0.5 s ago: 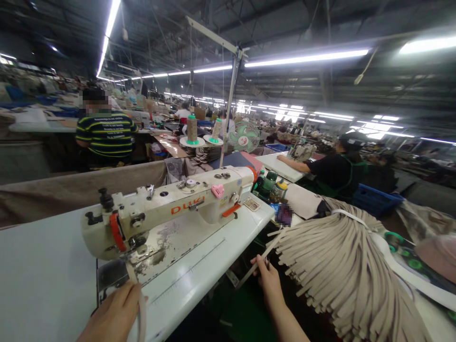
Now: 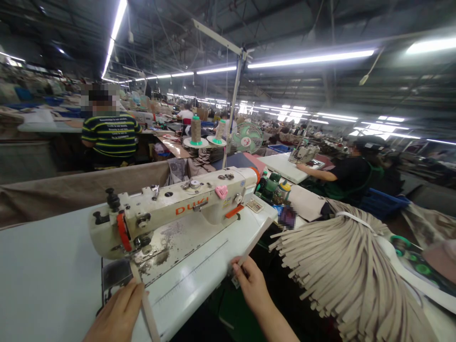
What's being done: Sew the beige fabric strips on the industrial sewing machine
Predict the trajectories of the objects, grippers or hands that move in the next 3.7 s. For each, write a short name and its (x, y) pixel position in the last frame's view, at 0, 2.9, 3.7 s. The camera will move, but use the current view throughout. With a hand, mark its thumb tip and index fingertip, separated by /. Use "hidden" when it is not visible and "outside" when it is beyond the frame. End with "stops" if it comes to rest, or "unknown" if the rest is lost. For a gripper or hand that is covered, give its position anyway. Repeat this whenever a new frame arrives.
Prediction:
beige fabric strip: (244, 258) (164, 291) (139, 286)
left hand: (118, 314)/(140, 287) (119, 273)/(129, 257) (126, 242)/(130, 226)
right hand: (235, 263)/(232, 265) (165, 312)/(165, 305) (145, 305)/(141, 289)

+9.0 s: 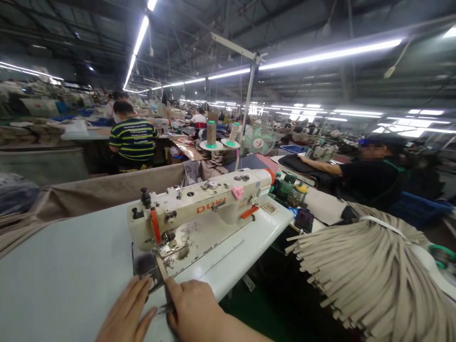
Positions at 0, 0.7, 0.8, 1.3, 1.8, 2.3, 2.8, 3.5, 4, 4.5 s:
beige fabric strip: (163, 272) (163, 271) (162, 271) (169, 290) (167, 287) (162, 270) hidden hidden hidden (132, 218)
small metal thread snips: (164, 309) (168, 310) (167, 310) (191, 273) (196, 271) (196, 271) (197, 269) stops
left hand: (153, 312)/(150, 281) (162, 307)/(159, 277) (163, 306)/(159, 276) (168, 308)/(162, 274) (175, 309)/(162, 272) (173, 304)/(163, 270) (165, 286)/(161, 260) (161, 274)/(159, 254) (153, 263)/(157, 256) (155, 244)/(161, 233)
right hand: (168, 315)/(168, 282) (164, 318)/(168, 290) (167, 316)/(169, 292) (195, 276)/(187, 261) (201, 274)/(193, 261) (203, 273)/(193, 260) (201, 265)/(192, 256) stops

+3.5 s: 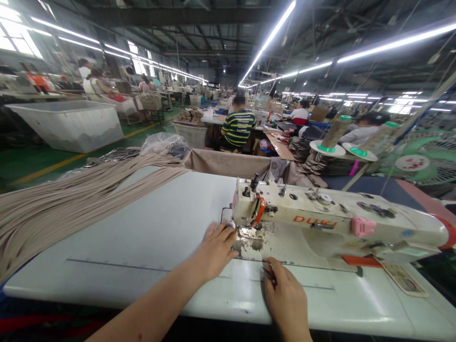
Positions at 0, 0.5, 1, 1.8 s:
beige fabric strip: hidden hidden (229, 192) (213, 202)
left hand: (236, 252)/(239, 234) (233, 238)/(237, 234) (238, 223)/(244, 216) (230, 232)/(231, 234)

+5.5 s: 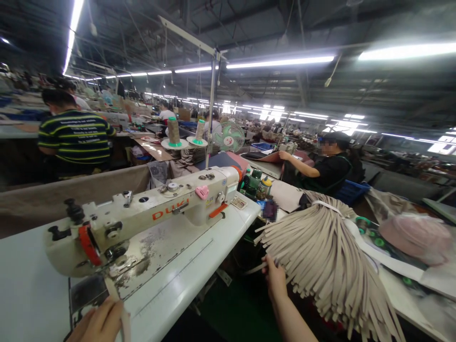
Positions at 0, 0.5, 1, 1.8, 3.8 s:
beige fabric strip: hidden hidden (126, 324) (135, 316) hidden
beige fabric strip: (262, 266) (255, 269) (238, 270) (201, 273) (167, 274)

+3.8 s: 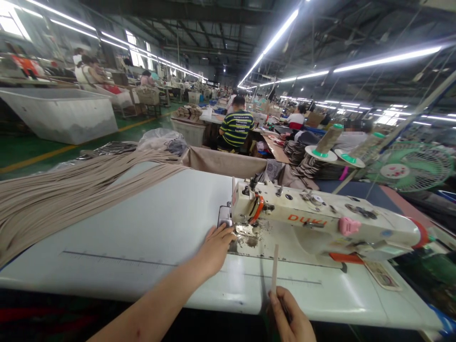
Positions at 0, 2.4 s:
beige fabric strip: (274, 276) (240, 247)
left hand: (224, 245)/(236, 241) (213, 209)/(213, 212)
right hand: (269, 296)/(266, 296) (232, 263)/(231, 257)

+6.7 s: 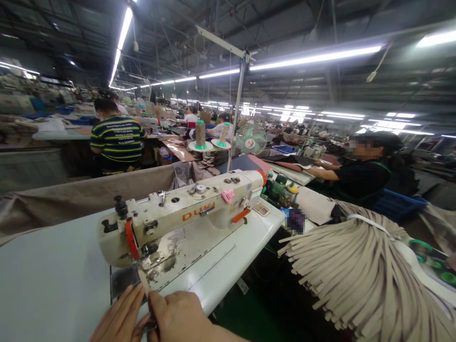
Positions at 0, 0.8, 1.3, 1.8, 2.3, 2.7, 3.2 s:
beige fabric strip: (145, 283) (147, 295) (139, 277) hidden hidden hidden hidden
small metal thread snips: (150, 326) (187, 282) stops
left hand: (141, 320)/(141, 292) (150, 309)/(144, 282) (153, 305)/(143, 279) (148, 293)/(142, 271) (146, 288)/(141, 267) (145, 288)/(141, 267) (136, 255)/(145, 243)
right hand: (147, 335)/(152, 302) (185, 277)/(176, 270) (183, 279)/(177, 271) stops

